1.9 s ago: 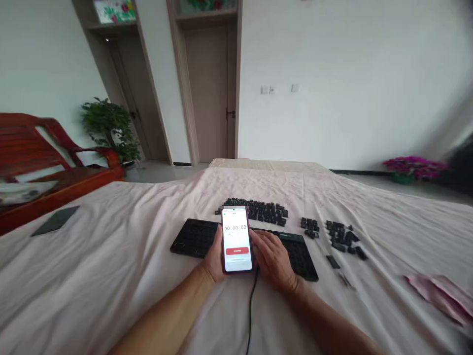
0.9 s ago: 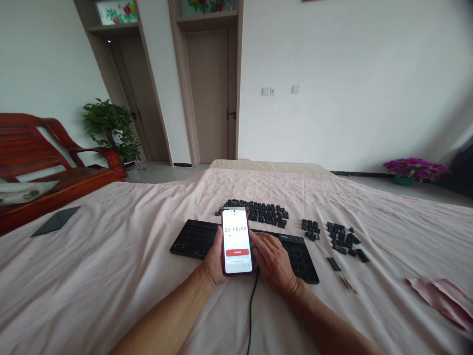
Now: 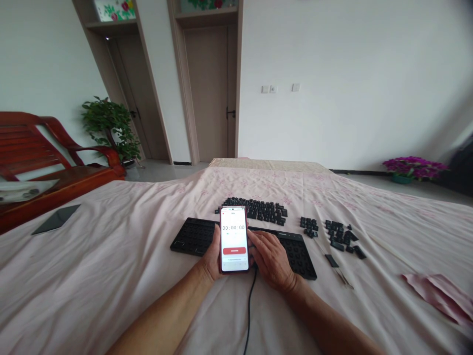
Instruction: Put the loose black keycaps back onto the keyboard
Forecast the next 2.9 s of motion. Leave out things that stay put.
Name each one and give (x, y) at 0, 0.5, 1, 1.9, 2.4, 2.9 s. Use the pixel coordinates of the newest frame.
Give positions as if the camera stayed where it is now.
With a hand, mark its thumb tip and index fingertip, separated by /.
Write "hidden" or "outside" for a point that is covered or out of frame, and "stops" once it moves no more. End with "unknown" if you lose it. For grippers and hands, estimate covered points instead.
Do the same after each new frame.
red-cased smartphone: (234, 240) (234, 240) (234, 242) (197, 241) (151, 288) outside
left hand: (218, 225)/(246, 226) (216, 226)/(245, 226) (216, 229)/(245, 229) (174, 232)/(207, 222) unknown

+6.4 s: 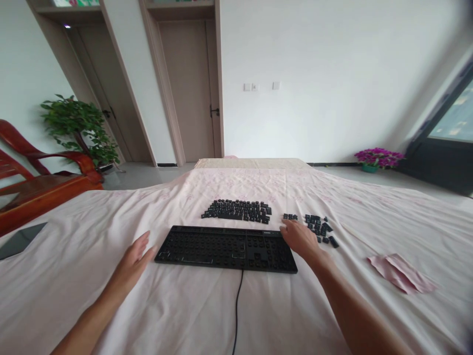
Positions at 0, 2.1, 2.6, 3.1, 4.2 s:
pink cleaning cloth: (401, 272) (392, 269) (369, 260) (306, 232) (213, 224)
left hand: (151, 247)/(147, 235) (171, 229)/(171, 230) (173, 227)/(173, 226) (173, 227)/(174, 222) (170, 226)/(173, 220)
right hand: (283, 226)/(282, 221) (401, 260)/(414, 263) (365, 261)/(366, 260) (316, 237)/(312, 233) (236, 226)/(237, 231)

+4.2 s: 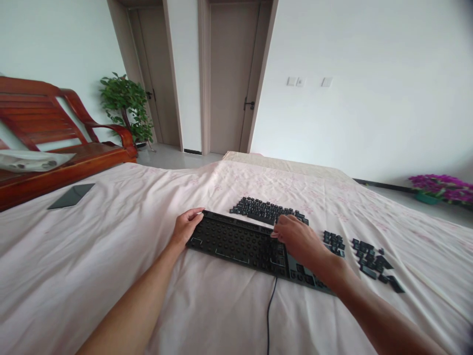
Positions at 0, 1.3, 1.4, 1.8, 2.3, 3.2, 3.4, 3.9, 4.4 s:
pink cleaning cloth: (276, 234) (216, 235) (206, 233) (232, 248) (228, 244) (222, 250) (229, 233) (223, 244) (224, 238)
right hand: (276, 235)/(276, 240) (227, 232)/(210, 234) (215, 232)/(201, 234) (242, 246)/(234, 253) (239, 243)/(225, 246) (227, 246)/(225, 255) (235, 236)/(230, 243) (228, 244)/(225, 252) (229, 238)/(219, 244)

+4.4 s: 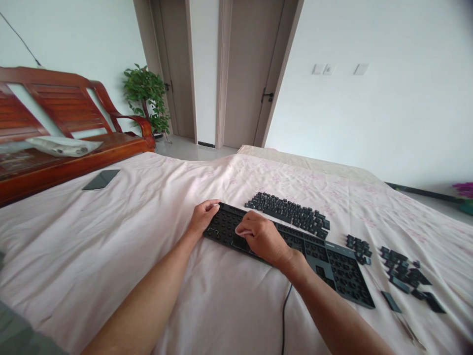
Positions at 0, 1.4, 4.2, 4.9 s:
pink cleaning cloth: (242, 232) (267, 223) outside outside
black wired keyboard: (274, 250) (278, 245) (277, 248) (287, 252)
right hand: (247, 232)/(237, 237) (282, 227)/(265, 228) (389, 307)/(372, 282) (391, 307)/(372, 281)

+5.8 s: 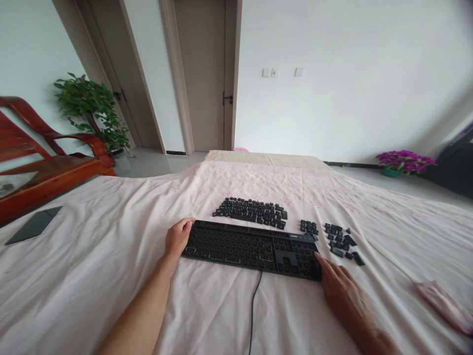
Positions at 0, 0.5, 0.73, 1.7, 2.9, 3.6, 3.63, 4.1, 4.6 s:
small black keycap: hidden hidden hidden hidden (229, 196) (205, 218) stops
right hand: (326, 276)/(316, 253) (327, 274)/(317, 252) (327, 275)/(317, 253) (331, 273)/(321, 252) (227, 194)/(226, 197) (207, 217)/(204, 218) (206, 218)/(203, 219) (203, 221)/(203, 225) (205, 219)/(204, 220)

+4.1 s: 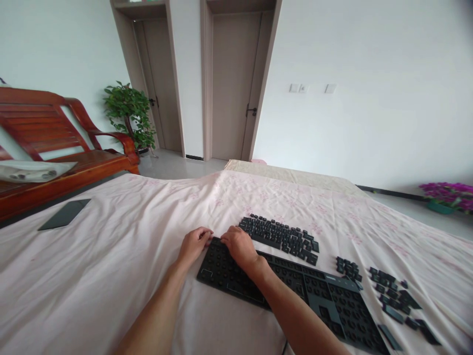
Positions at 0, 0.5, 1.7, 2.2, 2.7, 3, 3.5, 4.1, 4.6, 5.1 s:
left hand: (211, 233)/(214, 234) (210, 234)/(214, 234) (209, 241)/(214, 236) (209, 242)/(214, 237) (209, 242)/(213, 237) (209, 242)/(214, 237) (208, 243)/(214, 238) (210, 242)/(215, 238) stops
right hand: (223, 239)/(222, 243) (225, 237)/(223, 238) (215, 238)/(215, 238) (215, 238)/(214, 239) (216, 238)/(214, 237) (216, 239)/(215, 237) (217, 241)/(214, 242) (225, 237)/(220, 236) (253, 212)/(253, 214) (246, 215)/(244, 215)

